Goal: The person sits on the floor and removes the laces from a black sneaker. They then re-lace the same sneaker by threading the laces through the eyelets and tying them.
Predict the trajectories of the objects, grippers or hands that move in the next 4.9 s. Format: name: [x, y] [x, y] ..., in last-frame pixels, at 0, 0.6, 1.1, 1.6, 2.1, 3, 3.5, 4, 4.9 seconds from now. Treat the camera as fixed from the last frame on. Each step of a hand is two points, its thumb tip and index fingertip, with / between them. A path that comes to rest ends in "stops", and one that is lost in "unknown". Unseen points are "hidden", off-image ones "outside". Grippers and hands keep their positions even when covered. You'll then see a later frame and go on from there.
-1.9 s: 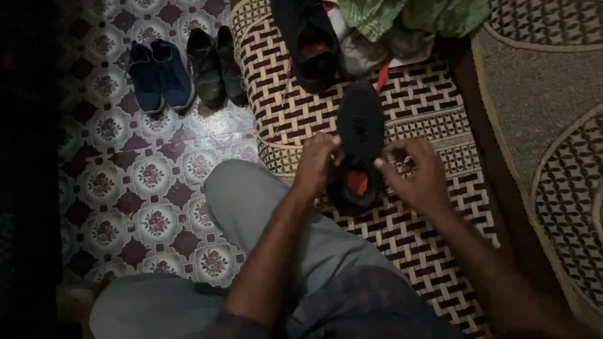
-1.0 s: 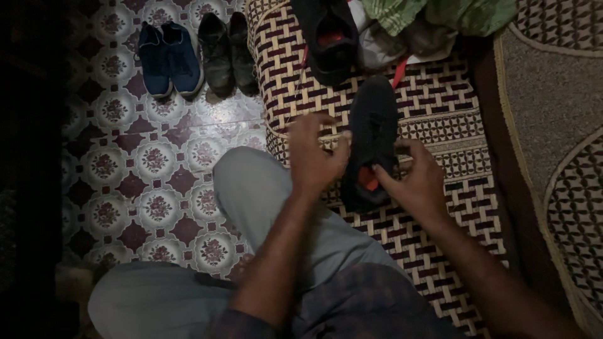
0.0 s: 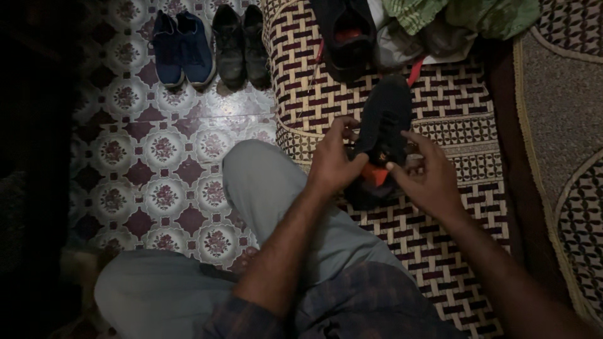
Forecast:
black shoelace: [388, 132] [391, 137] [392, 144] [395, 148] [396, 148] [394, 155] [398, 154] [397, 158] [411, 155]
left hand: [362, 156]/[353, 123] [362, 152]/[357, 122] [363, 155]/[355, 121] [360, 156]/[357, 139] [359, 155]/[354, 140] [364, 154]/[356, 141] [364, 156]/[356, 143] [364, 156]/[355, 142] [357, 148]/[350, 138]
right hand: [392, 167]/[405, 134] [399, 146]/[398, 140] [392, 160]/[393, 145] [399, 157]/[399, 152] [398, 152]/[398, 154] [394, 166]/[404, 170] [402, 163]/[405, 168] [399, 173]/[406, 171] [451, 177]/[446, 176]

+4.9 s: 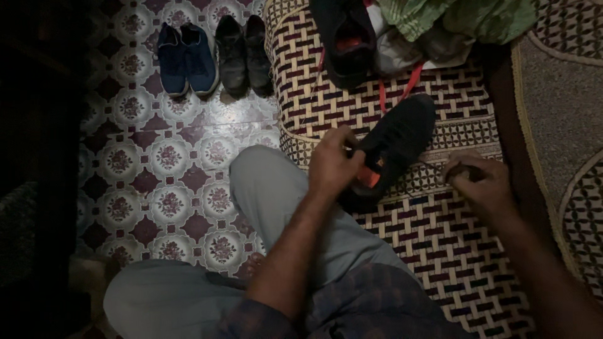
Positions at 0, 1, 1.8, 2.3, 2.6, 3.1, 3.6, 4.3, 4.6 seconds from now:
black shoelace: [415, 158] [397, 147] [396, 147] [389, 147] [390, 146] [399, 142] [391, 150] [400, 140] [404, 142]
left hand: [360, 153]/[353, 142] [375, 147]/[370, 138] [369, 161]/[378, 142] [369, 162]/[381, 147] [370, 163]/[379, 149] [367, 161]/[377, 144] stops
right hand: [456, 179]/[450, 178] [404, 175]/[402, 157] [401, 144]/[398, 149] [390, 151]/[399, 149] [390, 147]/[393, 139] [398, 132]/[398, 133] [386, 153]/[408, 161] [408, 125]/[408, 141] [413, 128]/[417, 146]

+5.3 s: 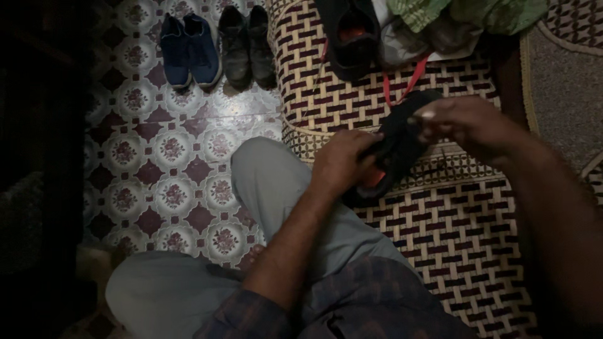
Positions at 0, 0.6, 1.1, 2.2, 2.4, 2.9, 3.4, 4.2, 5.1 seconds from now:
black sneaker with orange insole: [397, 146] [399, 141] [403, 139] [392, 156] [391, 157] [392, 157] [392, 155] [393, 156] [387, 154]
black shoelace: [413, 128] [413, 131] [426, 137] [397, 144] [401, 144] [403, 145] [395, 147] [414, 158] [395, 155]
left hand: [373, 159]/[381, 134] [402, 178]/[384, 166] [369, 151]/[375, 131] [369, 150]/[385, 137] [368, 150]/[384, 140] [371, 149]/[381, 142] [368, 150]/[381, 138] [375, 163]/[381, 140] [382, 153]/[379, 139]
right hand: [426, 113]/[418, 121] [426, 122]/[420, 105] [449, 130]/[442, 122] [404, 155]/[398, 143] [414, 140]/[414, 132] [415, 141]/[411, 123] [399, 149]/[397, 138] [413, 159]/[421, 152] [395, 157]/[406, 156]

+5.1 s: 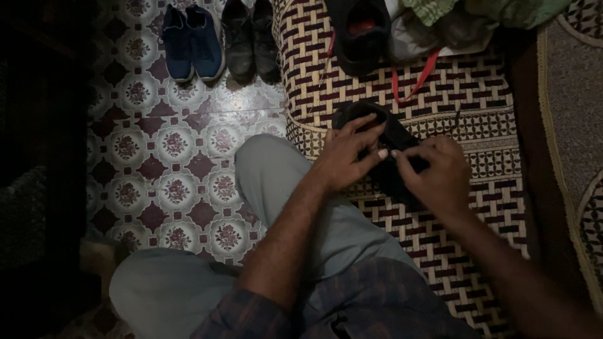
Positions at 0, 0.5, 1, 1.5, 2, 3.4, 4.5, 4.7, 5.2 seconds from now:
black shoelace: [399, 155] [397, 154] [392, 150] [394, 166] [393, 167] [387, 156] [387, 154] [386, 154] [395, 169]
left hand: [385, 153]/[382, 139] [383, 151]/[384, 126] [381, 153]/[382, 135] [379, 154]/[375, 150] [380, 148]/[379, 134] [374, 154]/[375, 127] [374, 150]/[376, 123] stops
right hand: [399, 158]/[410, 156] [398, 158]/[404, 153] [391, 150]/[405, 155] [395, 165]/[405, 166] [392, 171]/[402, 171] [387, 156]/[401, 156] [388, 156]/[400, 159] [390, 156]/[398, 153] [400, 179]/[401, 174]

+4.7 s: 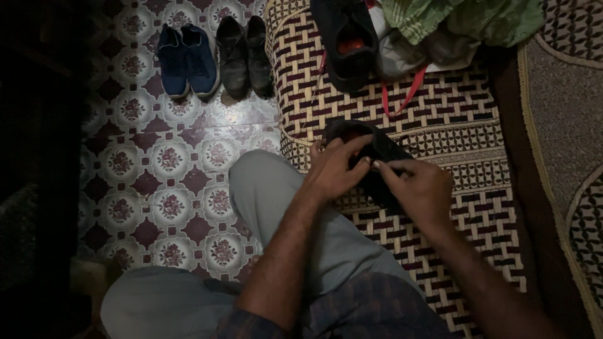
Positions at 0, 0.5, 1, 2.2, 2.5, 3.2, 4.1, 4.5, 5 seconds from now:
black shoelace: [380, 166] [388, 180] [393, 174] [394, 179] [381, 166] [392, 181] [402, 183] [393, 181] [393, 181]
left hand: [368, 162]/[369, 136] [364, 160]/[366, 136] [367, 161]/[368, 136] [363, 157]/[366, 137] [363, 158]/[367, 137] [361, 157]/[365, 136] [361, 157]/[361, 132] [366, 159]/[365, 135] [364, 168]/[367, 151]
right hand: [383, 168]/[391, 165] [394, 190]/[395, 185] [400, 173]/[403, 175] [399, 187]/[403, 192] [381, 166]/[390, 167] [398, 188]/[397, 187] [418, 198]/[421, 199] [400, 182]/[406, 182] [396, 183]/[404, 174]

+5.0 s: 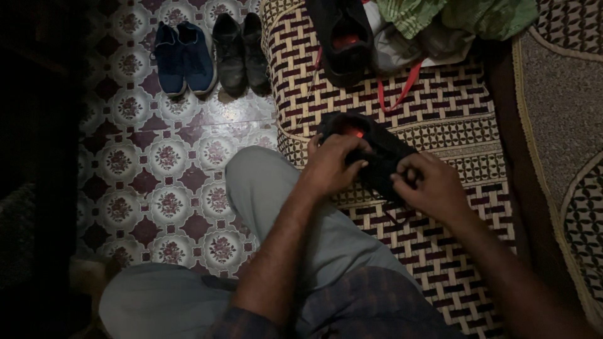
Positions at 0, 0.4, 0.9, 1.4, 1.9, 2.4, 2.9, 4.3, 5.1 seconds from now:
black shoelace: [392, 179] [395, 165] [381, 163] [390, 155] [378, 157] [396, 149] [379, 157] [383, 159] [407, 155]
left hand: [363, 166]/[366, 150] [363, 168]/[368, 153] [367, 169]/[374, 157] [364, 171]/[373, 162] [358, 171]/[368, 159] [356, 171]/[368, 151] [360, 169]/[367, 160] stops
right hand: [395, 181]/[403, 172] [401, 163]/[404, 148] [392, 167]/[384, 155] [395, 153]/[393, 147] [389, 170]/[379, 155] [405, 138]/[407, 130] [390, 171]/[379, 157] [390, 163]/[389, 155] [421, 157]/[417, 147]

